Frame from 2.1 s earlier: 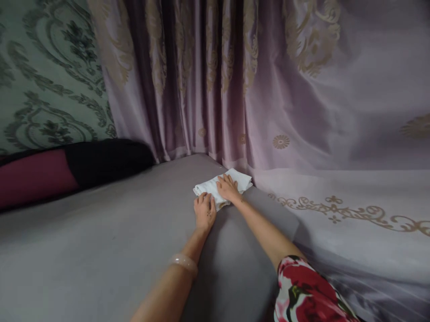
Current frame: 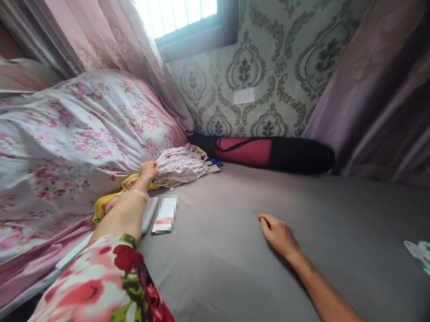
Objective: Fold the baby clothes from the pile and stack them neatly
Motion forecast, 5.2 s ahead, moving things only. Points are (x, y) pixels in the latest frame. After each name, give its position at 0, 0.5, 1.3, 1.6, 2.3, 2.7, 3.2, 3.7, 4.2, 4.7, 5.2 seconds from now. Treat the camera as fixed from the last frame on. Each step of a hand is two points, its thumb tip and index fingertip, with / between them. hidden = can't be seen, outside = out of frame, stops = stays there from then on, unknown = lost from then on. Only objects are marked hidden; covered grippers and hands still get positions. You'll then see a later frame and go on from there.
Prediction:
pink patterned baby shirt: (178, 162) (179, 160) (244, 169) (285, 185) (315, 212) (350, 241) (322, 246) (316, 247) (319, 247) (314, 243) (314, 254)
right hand: (263, 220)/(257, 219) (263, 221)/(257, 220) (269, 217)/(262, 212) (277, 206)/(275, 200) (379, 196)/(363, 194) (427, 209)/(406, 218) (356, 217)/(349, 213) (332, 219)/(325, 213) (333, 216)/(329, 220) (330, 215)/(324, 222) (337, 240)/(323, 229)

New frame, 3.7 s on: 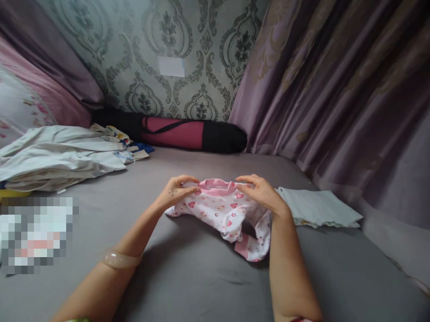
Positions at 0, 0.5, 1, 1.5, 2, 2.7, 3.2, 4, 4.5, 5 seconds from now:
pink patterned baby shirt: (223, 209) (224, 209) (219, 208) (218, 214) (208, 168) (207, 166) (209, 158) (215, 150) (202, 159) (206, 144)
left hand: (200, 189)/(199, 184) (201, 189)/(199, 186) (199, 184)/(196, 186) (191, 199)/(194, 197) (178, 115)/(175, 117) (163, 93)/(162, 99) (171, 96)/(172, 102) (182, 97)/(181, 97) (175, 94)/(175, 100) (168, 87)/(168, 92)
right hand: (238, 185)/(235, 181) (236, 183)/(236, 185) (235, 182)/(233, 188) (237, 200)/(232, 193) (246, 129)/(246, 134) (259, 118)/(256, 125) (256, 123)/(253, 127) (261, 121)/(256, 126) (254, 111)/(251, 120) (249, 102)/(251, 111)

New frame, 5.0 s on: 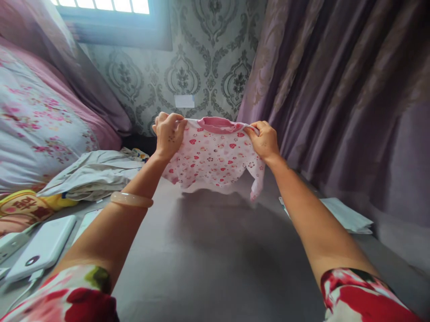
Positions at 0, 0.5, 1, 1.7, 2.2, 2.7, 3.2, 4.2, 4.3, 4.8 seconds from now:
pink patterned baby shirt: (214, 157) (208, 190) (211, 268) (210, 250) (209, 232) (208, 223) (208, 224) (207, 221) (209, 221) (210, 213)
left hand: (188, 120)/(187, 123) (150, 145)/(151, 133) (160, 186)/(162, 180) (192, 193)/(191, 194) (193, 185)/(192, 186) (194, 181)/(193, 182) (204, 181)/(203, 183) (212, 181)/(212, 179) (220, 184)/(222, 184) (232, 190)/(236, 187)
right hand: (243, 126)/(246, 131) (271, 149)/(272, 142) (262, 182)/(261, 181) (232, 195)/(236, 195) (228, 187)/(231, 187) (228, 182)/(230, 183) (220, 181)/(219, 181) (260, 194)/(262, 201) (260, 204)/(267, 213) (258, 202)/(260, 204)

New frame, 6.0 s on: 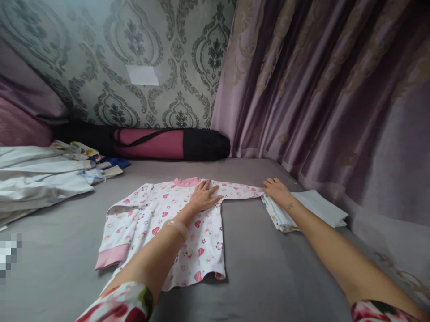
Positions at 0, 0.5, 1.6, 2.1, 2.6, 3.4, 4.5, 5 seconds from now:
pink patterned baby shirt: (178, 225) (180, 227) (180, 227) (180, 227) (175, 228) (165, 233) (177, 226) (181, 228)
left hand: (221, 196)/(219, 186) (222, 197)/(220, 187) (221, 197)/(220, 188) (191, 200)/(192, 184) (121, 211)/(112, 215) (97, 187)/(105, 185) (90, 191)/(77, 193) (79, 191)/(81, 192)
right hand: (268, 189)/(266, 193) (223, 181)/(221, 182) (240, 188)/(250, 184) (240, 188)/(251, 185) (200, 184)/(203, 179) (144, 192)/(149, 183) (141, 195)/(147, 185) (136, 196)/(145, 184)

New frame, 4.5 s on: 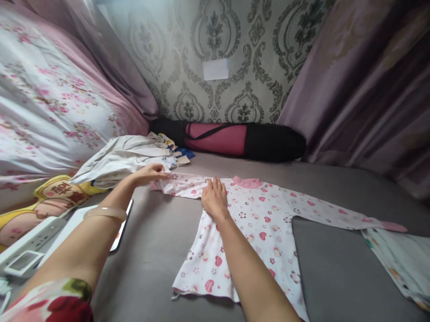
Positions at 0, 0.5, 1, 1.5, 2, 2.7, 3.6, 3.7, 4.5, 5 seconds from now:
left hand: (172, 177)/(163, 176) (163, 175)/(163, 175) (167, 178)/(168, 172) (208, 225)/(210, 215) outside outside outside outside (196, 263)/(188, 265) (196, 257)/(187, 253)
right hand: (205, 189)/(210, 179) (201, 188)/(208, 179) (200, 189)/(207, 180) (252, 213)/(244, 211) (308, 228)/(298, 221) (304, 220)/(291, 216) (273, 234)/(270, 216) (260, 247)/(260, 223) (306, 271)/(309, 275) (304, 274)/(304, 269)

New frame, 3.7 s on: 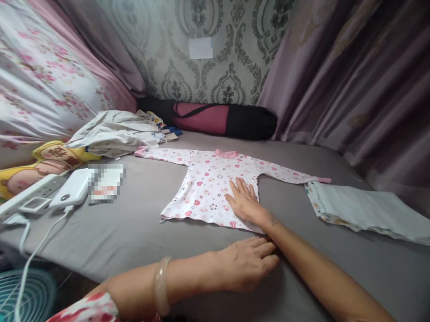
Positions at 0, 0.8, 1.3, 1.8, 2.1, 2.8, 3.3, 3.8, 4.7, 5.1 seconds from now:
left hand: (269, 274)/(279, 266) (179, 200)/(173, 204) (178, 195)/(172, 195) (177, 190)/(167, 197) (189, 168)/(184, 172) (190, 165)/(189, 165) (210, 197)/(213, 192) (267, 248)/(261, 239) (263, 233)/(264, 239) (268, 242)/(273, 244)
right hand: (229, 193)/(232, 180) (259, 205)/(261, 209) (257, 207)/(259, 206) (254, 201)/(250, 204) (190, 189)/(192, 178) (169, 214)/(174, 197) (240, 188)/(236, 182) (261, 174)/(261, 182) (261, 175)/(260, 176) (261, 175)/(261, 173)

